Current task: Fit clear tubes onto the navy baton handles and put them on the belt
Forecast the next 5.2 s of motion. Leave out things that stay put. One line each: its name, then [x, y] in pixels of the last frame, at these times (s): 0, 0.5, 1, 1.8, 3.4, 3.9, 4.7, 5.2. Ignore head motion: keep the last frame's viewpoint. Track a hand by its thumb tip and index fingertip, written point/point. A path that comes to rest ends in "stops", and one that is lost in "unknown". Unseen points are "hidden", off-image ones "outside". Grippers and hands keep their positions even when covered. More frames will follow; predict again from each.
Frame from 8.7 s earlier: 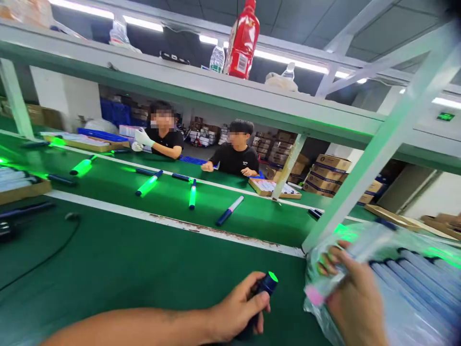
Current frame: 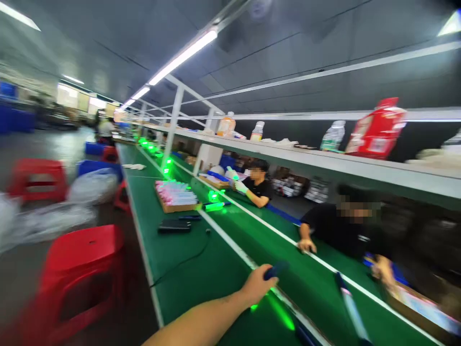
navy baton handle: [274, 272] [273, 263] [272, 254] outside outside outside outside outside

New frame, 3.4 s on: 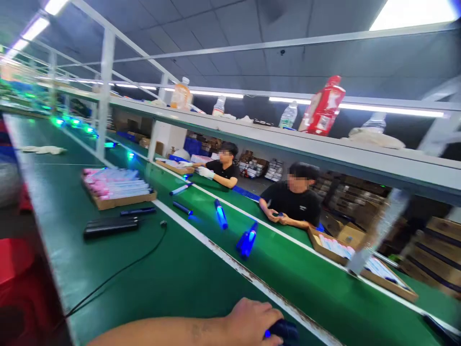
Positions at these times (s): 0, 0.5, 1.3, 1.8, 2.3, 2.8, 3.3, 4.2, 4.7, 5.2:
navy baton handle: [281, 330] outside outside outside outside outside [288, 318] [246, 238] stops
clear tube: hidden hidden [393, 337] outside outside outside outside [249, 222] stops
navy baton handle: [183, 209] [183, 209] [183, 209] [183, 209] [183, 209] [183, 209] [183, 209] [330, 299] outside outside
navy baton handle: hidden hidden hidden hidden hidden [237, 222] [237, 222] [211, 214] [248, 263] outside

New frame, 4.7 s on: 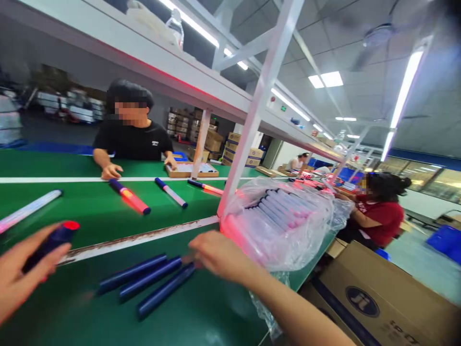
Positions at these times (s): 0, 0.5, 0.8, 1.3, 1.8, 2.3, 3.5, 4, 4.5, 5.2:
navy baton handle: outside [153, 321] [147, 326] [136, 344] outside outside [112, 272] [95, 230] stops
clear tube: hidden [280, 209] [272, 194] [202, 234] [205, 235] [197, 244] [160, 191] [114, 202] stops
assembled light baton: hidden hidden hidden hidden hidden hidden hidden outside [91, 296] [192, 237]
clear tube: hidden hidden hidden hidden hidden hidden hidden hidden [210, 233] [220, 246]
right hand: [205, 247]/[197, 237] [277, 208]/[282, 206] [264, 202]/[260, 196] [200, 226]/[195, 229] [197, 236]/[193, 240] [181, 241]/[183, 254] [227, 210]/[229, 196] unknown

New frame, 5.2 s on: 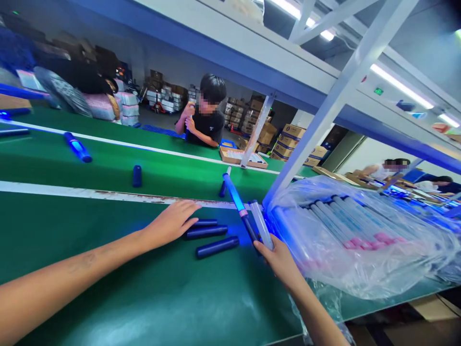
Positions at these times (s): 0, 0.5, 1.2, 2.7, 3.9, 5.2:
assembled light baton: [241, 209] [222, 180] [247, 179] hidden hidden hidden
navy baton handle: [137, 175] [148, 178] [216, 216] [219, 239] [225, 247] [194, 258]
clear tube: [261, 227] [235, 180] [275, 185] [285, 193] [279, 203] hidden
left hand: [198, 218]/[203, 208] [176, 192]/[174, 187] [207, 227]/[213, 208] [230, 245]/[234, 229] [232, 253]/[239, 236] [253, 251]/[245, 249]
right hand: [252, 242]/[256, 247] [229, 196]/[232, 195] [266, 185]/[268, 182] [273, 191]/[277, 188] [274, 198]/[274, 197] unknown

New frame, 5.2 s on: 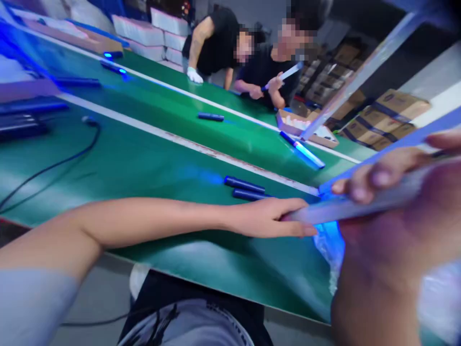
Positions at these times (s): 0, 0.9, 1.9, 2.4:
navy baton handle: [245, 185] [245, 185] [254, 189] [232, 164]
navy baton handle: [285, 217] [261, 187] [212, 115] [212, 115]
clear tube: hidden [318, 165] [233, 105] [233, 105]
left hand: [331, 234]/[312, 226] [265, 185]/[265, 175] [248, 190]/[252, 183] [238, 158]/[235, 137]

